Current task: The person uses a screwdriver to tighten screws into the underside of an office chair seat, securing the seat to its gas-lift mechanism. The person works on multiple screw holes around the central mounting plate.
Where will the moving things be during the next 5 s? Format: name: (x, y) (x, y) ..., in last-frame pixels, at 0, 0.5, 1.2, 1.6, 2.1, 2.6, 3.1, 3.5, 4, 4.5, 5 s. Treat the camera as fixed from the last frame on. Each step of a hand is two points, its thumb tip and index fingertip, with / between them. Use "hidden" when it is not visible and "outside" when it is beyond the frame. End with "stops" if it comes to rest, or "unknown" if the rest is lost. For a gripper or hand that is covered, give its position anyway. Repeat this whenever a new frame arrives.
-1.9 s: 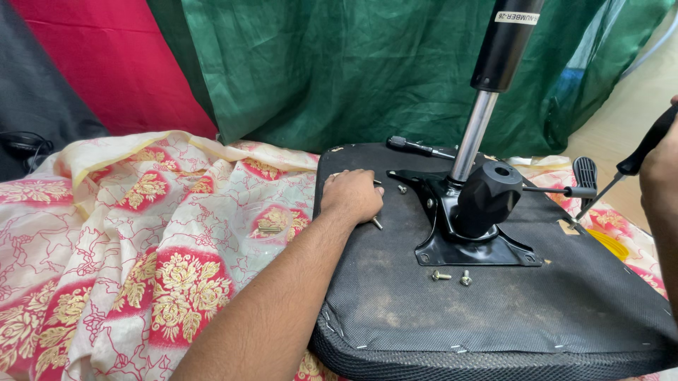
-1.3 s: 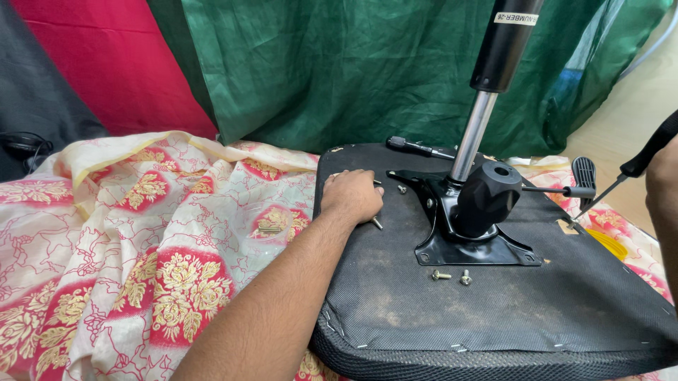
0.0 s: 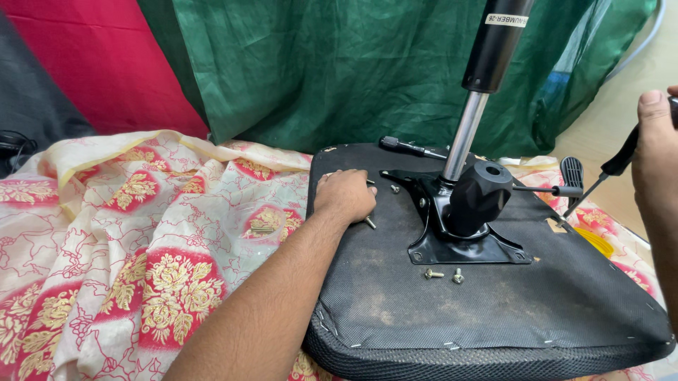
right hand: (660, 116)/(658, 106) (657, 110)/(659, 103) (652, 102)/(659, 89) (649, 102)/(654, 94) (656, 109)/(662, 100) (656, 112)/(661, 101) (655, 111)/(662, 103) (674, 112)/(674, 96) (676, 106)/(674, 87) (672, 103)/(661, 97) (670, 109)/(660, 104)

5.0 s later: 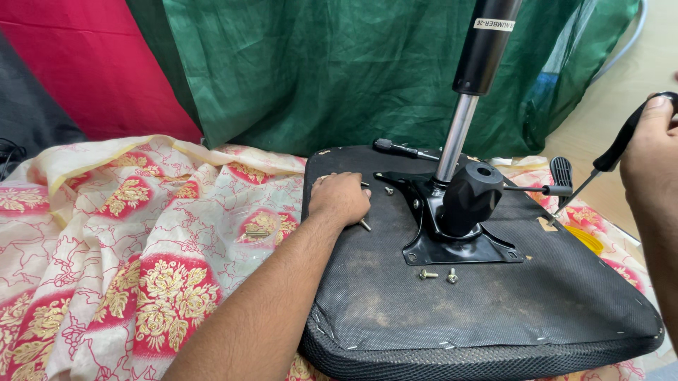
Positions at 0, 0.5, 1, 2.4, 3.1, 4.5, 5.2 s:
right hand: (653, 108)/(644, 103) (649, 107)/(669, 84) (648, 104)/(661, 84) (636, 107)/(654, 94) (644, 104)/(646, 97) (644, 105)/(655, 98) (637, 105)/(652, 87)

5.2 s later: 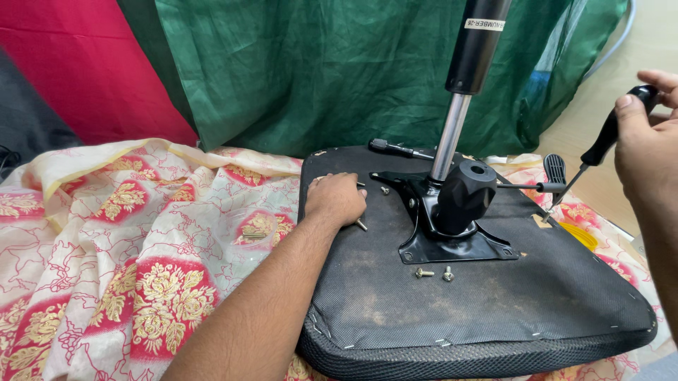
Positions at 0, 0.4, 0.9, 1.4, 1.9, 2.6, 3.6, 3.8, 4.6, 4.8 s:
black-handled screwdriver: (593, 157) (596, 158) (598, 157) (596, 155) (579, 165) (536, 199) (505, 233) stops
silver screw: (546, 217) (545, 215) (548, 216) (545, 216) (543, 215) (546, 216) (544, 218) (544, 215) (490, 217) (483, 225)
right hand: (628, 102)/(642, 84) (623, 104)/(643, 89) (632, 106)/(647, 89) (640, 99)/(653, 81) (621, 109)/(649, 80) (568, 210)/(589, 193) (545, 213)/(548, 207) (543, 214)/(555, 212) (485, 222)/(489, 208) (496, 241)/(507, 214)

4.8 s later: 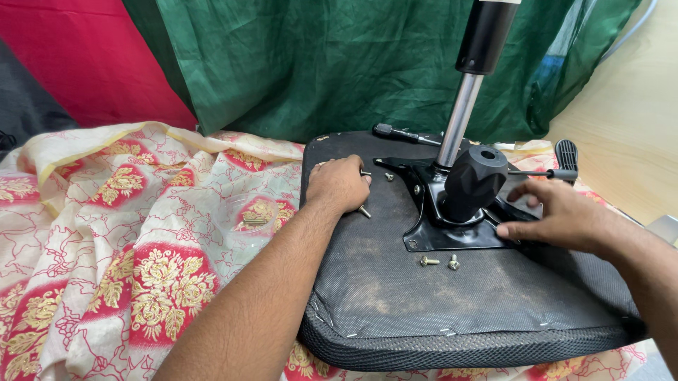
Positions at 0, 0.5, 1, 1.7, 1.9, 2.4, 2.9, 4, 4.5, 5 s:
black-handled screwdriver: (509, 216) (532, 156) (534, 107) (479, 109) (478, 109) (475, 108) stops
right hand: (500, 227)/(512, 200) (559, 141)/(585, 116) (553, 51)/(574, 29) (497, 73)/(513, 50) (494, 71)/(506, 50) (483, 67)/(499, 49) (489, 64)/(500, 50) (495, 74)/(505, 46) (484, 63)/(499, 51) (482, 64)/(495, 49)

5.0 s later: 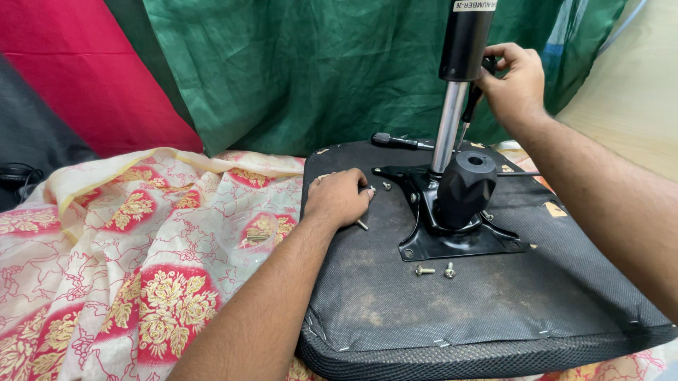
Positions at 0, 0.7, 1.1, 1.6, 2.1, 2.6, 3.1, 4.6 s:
right hand: (474, 71)/(486, 55) (477, 66)/(486, 52) (486, 66)/(493, 51) (488, 61)/(489, 49) (484, 64)/(482, 54) (487, 66)/(482, 56) (472, 68)/(480, 46) (466, 68)/(479, 51)

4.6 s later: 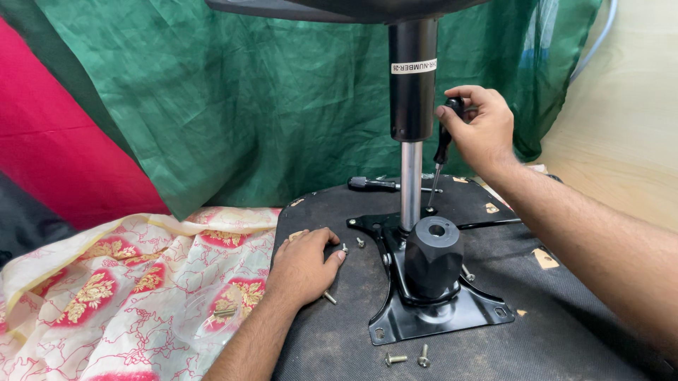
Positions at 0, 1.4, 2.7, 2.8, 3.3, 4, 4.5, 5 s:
right hand: (439, 111)/(451, 91) (450, 108)/(456, 88) (449, 116)/(459, 83) (450, 113)/(453, 89) (457, 115)/(466, 86) (453, 116)/(460, 90) (449, 121)/(463, 87) (445, 120)/(456, 91)

